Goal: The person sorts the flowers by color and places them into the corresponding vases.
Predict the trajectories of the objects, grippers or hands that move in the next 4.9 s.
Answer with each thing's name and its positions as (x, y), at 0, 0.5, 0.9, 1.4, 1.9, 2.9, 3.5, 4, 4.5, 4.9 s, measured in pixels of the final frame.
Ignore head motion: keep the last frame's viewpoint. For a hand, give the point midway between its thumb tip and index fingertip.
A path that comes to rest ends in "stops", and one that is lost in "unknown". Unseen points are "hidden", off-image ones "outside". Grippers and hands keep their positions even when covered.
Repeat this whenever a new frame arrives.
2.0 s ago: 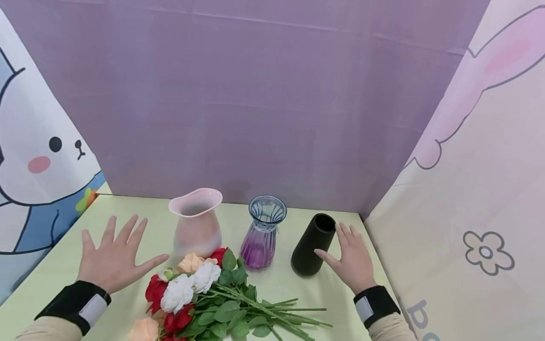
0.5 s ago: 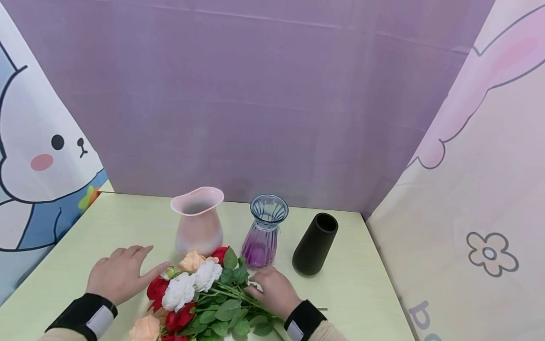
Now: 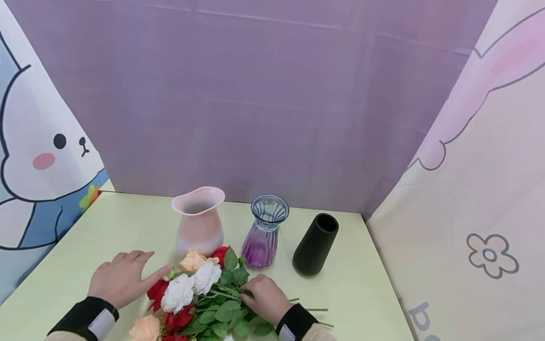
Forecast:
white rose sprig: (203, 285) (202, 286) (202, 283) (205, 278) (212, 263) (234, 234) (263, 210) (307, 181) (348, 154) (387, 139)
left hand: (163, 257) (164, 260) (163, 259) (161, 254) (166, 248) (172, 243) (181, 242) (185, 242) (190, 243) (193, 243)
right hand: (240, 287) (241, 286) (238, 284) (240, 279) (244, 268) (257, 244) (279, 222) unknown

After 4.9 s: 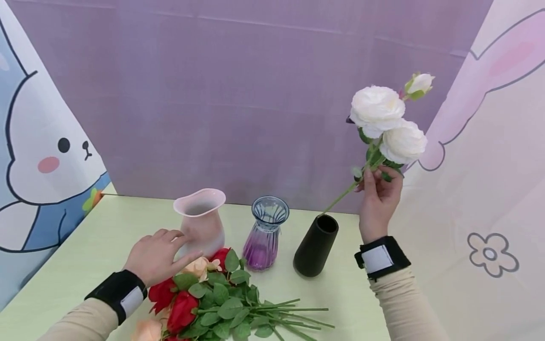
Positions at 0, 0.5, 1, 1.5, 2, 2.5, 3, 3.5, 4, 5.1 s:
white rose sprig: (383, 140) (374, 162) (369, 181) (356, 195) (352, 197) (348, 199) (347, 196) stops
left hand: (193, 245) (196, 247) (202, 250) (207, 259) (214, 268) (216, 270) (209, 266) (194, 260) (180, 264) (176, 271)
right hand: (364, 171) (362, 186) (354, 202) (339, 214) (334, 216) (332, 219) (331, 217) (305, 220) unknown

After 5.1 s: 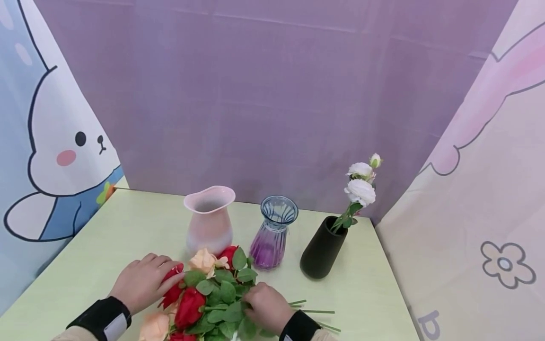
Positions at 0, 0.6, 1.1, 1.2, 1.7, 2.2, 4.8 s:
red rose: (192, 307) (195, 305) (198, 314) (207, 302) (256, 234) (282, 206) hidden
left hand: (185, 268) (180, 271) (184, 263) (184, 262) (190, 256) (199, 249) (228, 255)
right hand: (243, 300) (243, 298) (245, 286) (245, 281) (254, 255) (269, 233) unknown

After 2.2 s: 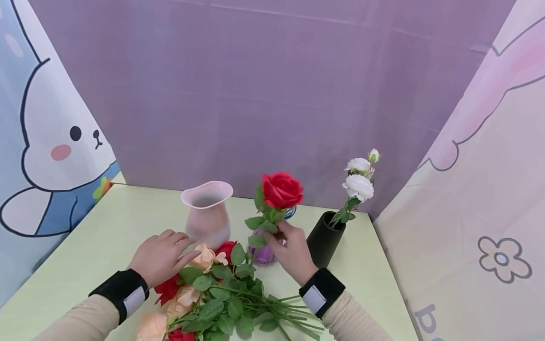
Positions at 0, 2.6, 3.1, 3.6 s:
left hand: (196, 245) (225, 251) (219, 250) (206, 245)

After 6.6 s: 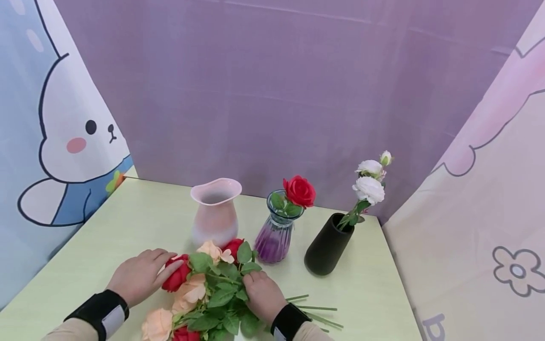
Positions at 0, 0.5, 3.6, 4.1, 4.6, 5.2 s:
red rose: (181, 272) (190, 252) (353, 159) (338, 175) (324, 190) (308, 199)
left hand: (182, 258) (176, 245) (227, 232) (225, 237) (226, 239) (223, 248)
right hand: (245, 284) (248, 272) (302, 193) unknown

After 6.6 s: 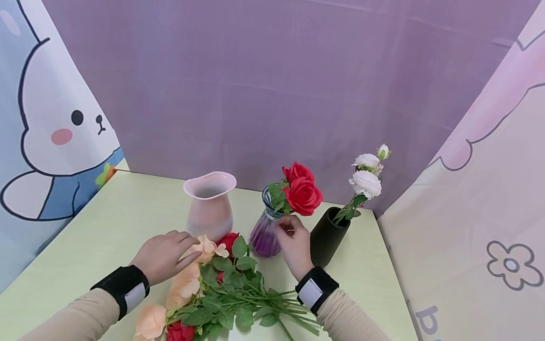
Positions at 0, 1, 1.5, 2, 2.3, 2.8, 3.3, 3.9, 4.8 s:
peach rose: (186, 283) (186, 283) (190, 278) (190, 274) (192, 268) (201, 252) (208, 232) (222, 202) (260, 166)
left hand: (199, 246) (188, 269) (185, 274) (180, 266) (176, 264) (177, 260) (173, 263) (177, 258) (184, 249)
right hand: (276, 222) (233, 288) (237, 289) (240, 285) (239, 279) (237, 271) (241, 256) (245, 236) (256, 206)

